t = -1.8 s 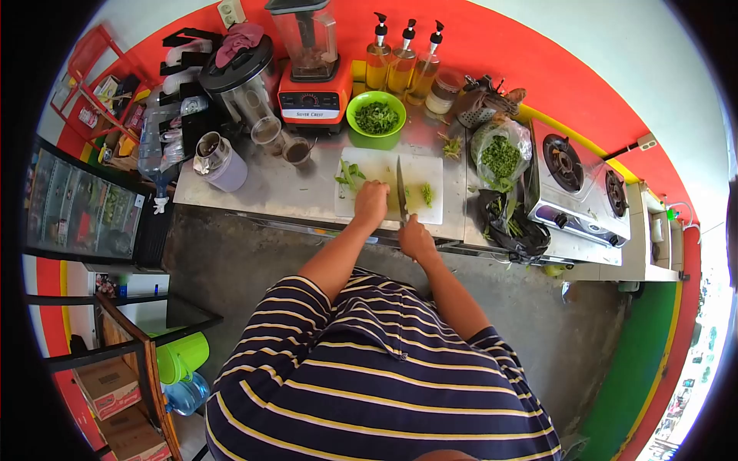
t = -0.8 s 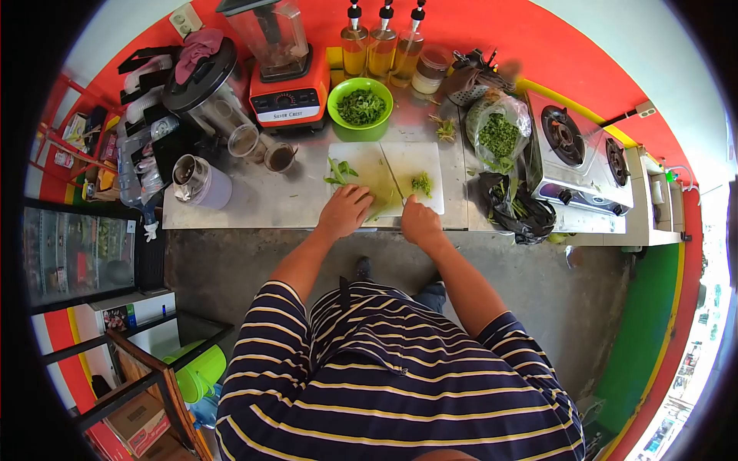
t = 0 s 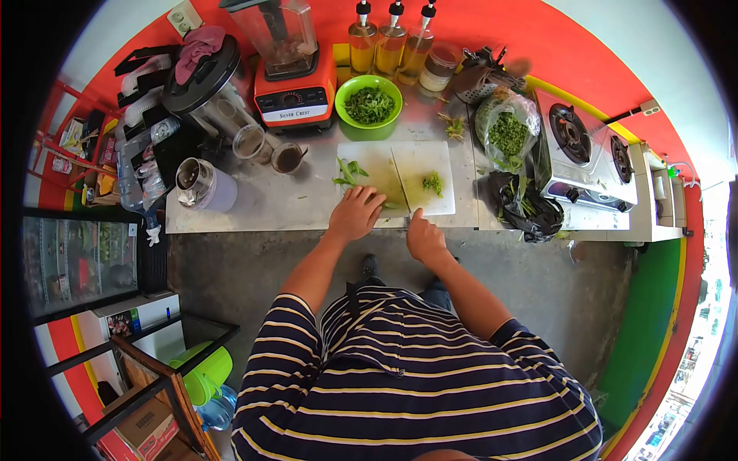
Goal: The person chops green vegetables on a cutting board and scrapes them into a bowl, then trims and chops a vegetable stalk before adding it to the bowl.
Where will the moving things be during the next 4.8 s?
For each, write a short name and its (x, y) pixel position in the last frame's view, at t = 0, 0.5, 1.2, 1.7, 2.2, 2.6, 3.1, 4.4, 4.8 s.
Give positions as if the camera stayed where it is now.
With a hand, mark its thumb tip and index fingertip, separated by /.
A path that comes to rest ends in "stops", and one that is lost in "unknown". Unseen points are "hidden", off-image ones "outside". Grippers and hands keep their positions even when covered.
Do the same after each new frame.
kitchen knife: (401, 184) (400, 187) (397, 182) (394, 180) (392, 178) (389, 178) (387, 177) (380, 182) (380, 186)
right hand: (414, 226)/(421, 217) (411, 229)/(419, 219) (409, 219)/(417, 208) (409, 215)/(416, 206) (407, 213)/(412, 204) (400, 213)/(408, 201) (402, 214)/(408, 199) (394, 218)/(400, 209) (394, 230)/(401, 219)

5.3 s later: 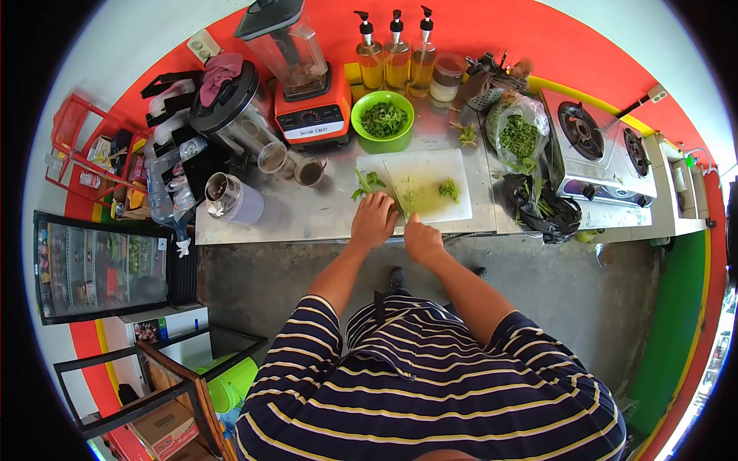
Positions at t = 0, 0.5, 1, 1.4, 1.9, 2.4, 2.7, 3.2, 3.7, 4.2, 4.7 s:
kitchen knife: (397, 196) (393, 190) (395, 191) (444, 192) (421, 192) (420, 195) (418, 193) (416, 198) (413, 197) stops
green vegetable stalks: (395, 206) (394, 208) (396, 207) (411, 196) stops
left hand: (395, 211)/(391, 203) (394, 211)/(389, 200) (396, 210)/(389, 199) (417, 198)/(411, 194) (407, 203)/(399, 183) (408, 203)/(370, 162) (407, 204)/(369, 166) unknown
right hand: (414, 236)/(419, 223) (409, 227)/(416, 218) (413, 228)/(418, 219) (452, 228)/(459, 221) (434, 228)/(442, 219) (434, 231)/(439, 222) (433, 227)/(437, 217) (429, 238)/(435, 225) (426, 236)/(432, 225) (425, 233)/(430, 220) (421, 228)/(427, 218)

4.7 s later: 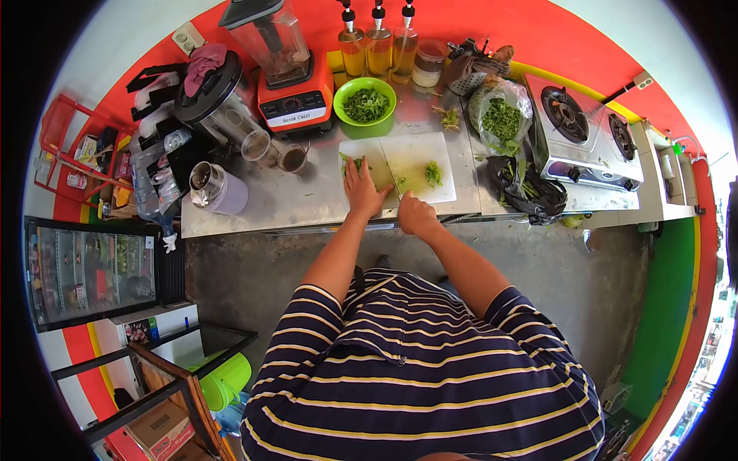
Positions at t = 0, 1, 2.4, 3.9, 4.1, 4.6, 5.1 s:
kitchen knife: (393, 177) (392, 190) (388, 174) (390, 128) (394, 126) (407, 167) (416, 181)
green vegetable stalks: (391, 184) (358, 170) (355, 201) (402, 174) (400, 172) (392, 181) (399, 182)
left hand: (390, 185)/(362, 153) (361, 184)/(348, 172) (359, 195)/(358, 189) (410, 176)/(399, 164) (397, 175)/(392, 166) (394, 181)/(392, 176) (399, 184)/(400, 181)
right hand: (405, 211)/(411, 201) (407, 228)/(414, 217) (413, 203)/(413, 193) (406, 164)/(410, 167) (404, 159)/(405, 164) (424, 186)/(429, 192) (428, 206)/(438, 210)

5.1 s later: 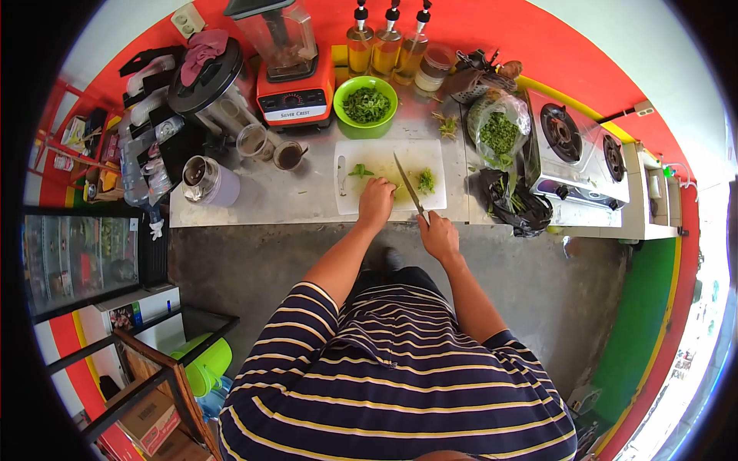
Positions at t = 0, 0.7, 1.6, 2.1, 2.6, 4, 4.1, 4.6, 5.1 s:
kitchen knife: (411, 189) (405, 191) (395, 183) (394, 182) (391, 183) (385, 182) (385, 181) (384, 187) (413, 180)
left hand: (393, 190)/(394, 187) (390, 190)/(395, 188) (389, 193)/(391, 193) (391, 191)/(391, 188) (385, 195)/(387, 191) (379, 198)/(384, 196) (379, 198)/(382, 197) (379, 198)/(378, 194) (393, 192)/(395, 189)
right hand: (420, 214)/(429, 218) (410, 216)/(420, 216) (399, 209)/(410, 207) (399, 208)/(411, 207) (398, 209)/(408, 208) (389, 211)/(402, 207) (390, 208)/(404, 204) (387, 215)/(400, 212) (412, 207)/(423, 206)

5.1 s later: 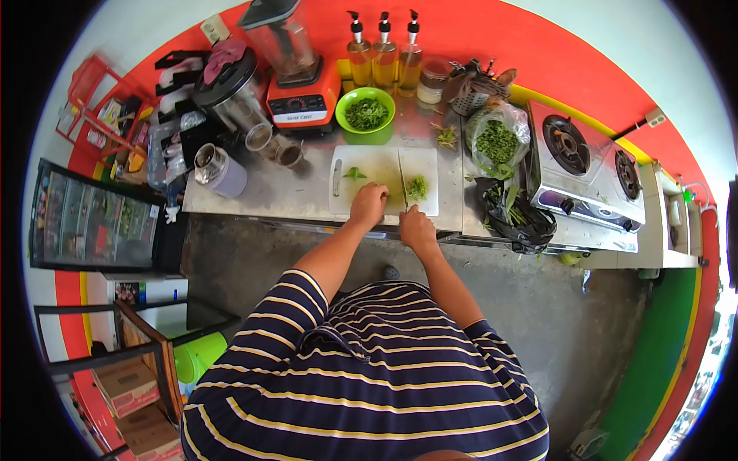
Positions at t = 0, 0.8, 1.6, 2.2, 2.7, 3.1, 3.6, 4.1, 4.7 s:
kitchen knife: (404, 184) (392, 191) (388, 184) (386, 189) (384, 185) (382, 187) stops
left hand: (383, 195)/(385, 192) (385, 196)/(387, 193) (382, 200)/(385, 198) (378, 199)/(381, 196) (374, 207)/(380, 202) stops
right hand: (401, 211)/(414, 212) (391, 220)/(403, 220) (389, 213)/(401, 215) (385, 219)/(398, 218) (386, 213)/(400, 212) (383, 212)/(397, 212) stops

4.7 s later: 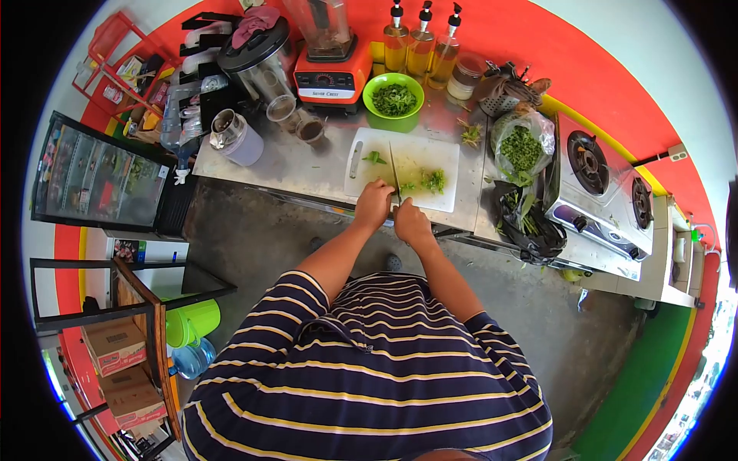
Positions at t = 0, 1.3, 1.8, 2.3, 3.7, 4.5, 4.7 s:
kitchen knife: (395, 176) (410, 173) (410, 178) (406, 175) (400, 187) (425, 183) (425, 181)
leafy green sprig: (374, 158) (374, 158) (374, 158) (374, 158) (374, 158) (398, 186) (392, 193)
left hand: (389, 191)/(392, 189) (405, 188)/(406, 186) (406, 186)/(405, 186) (403, 185)/(404, 181) (365, 172)/(363, 163) (384, 187)/(385, 182) (382, 188)/(382, 177)
right hand: (396, 206)/(409, 207) (408, 199)/(419, 202) (408, 206)/(419, 209) (409, 206)/(418, 206) (414, 213)/(422, 211) (434, 213)/(441, 213) (433, 209)/(441, 216)

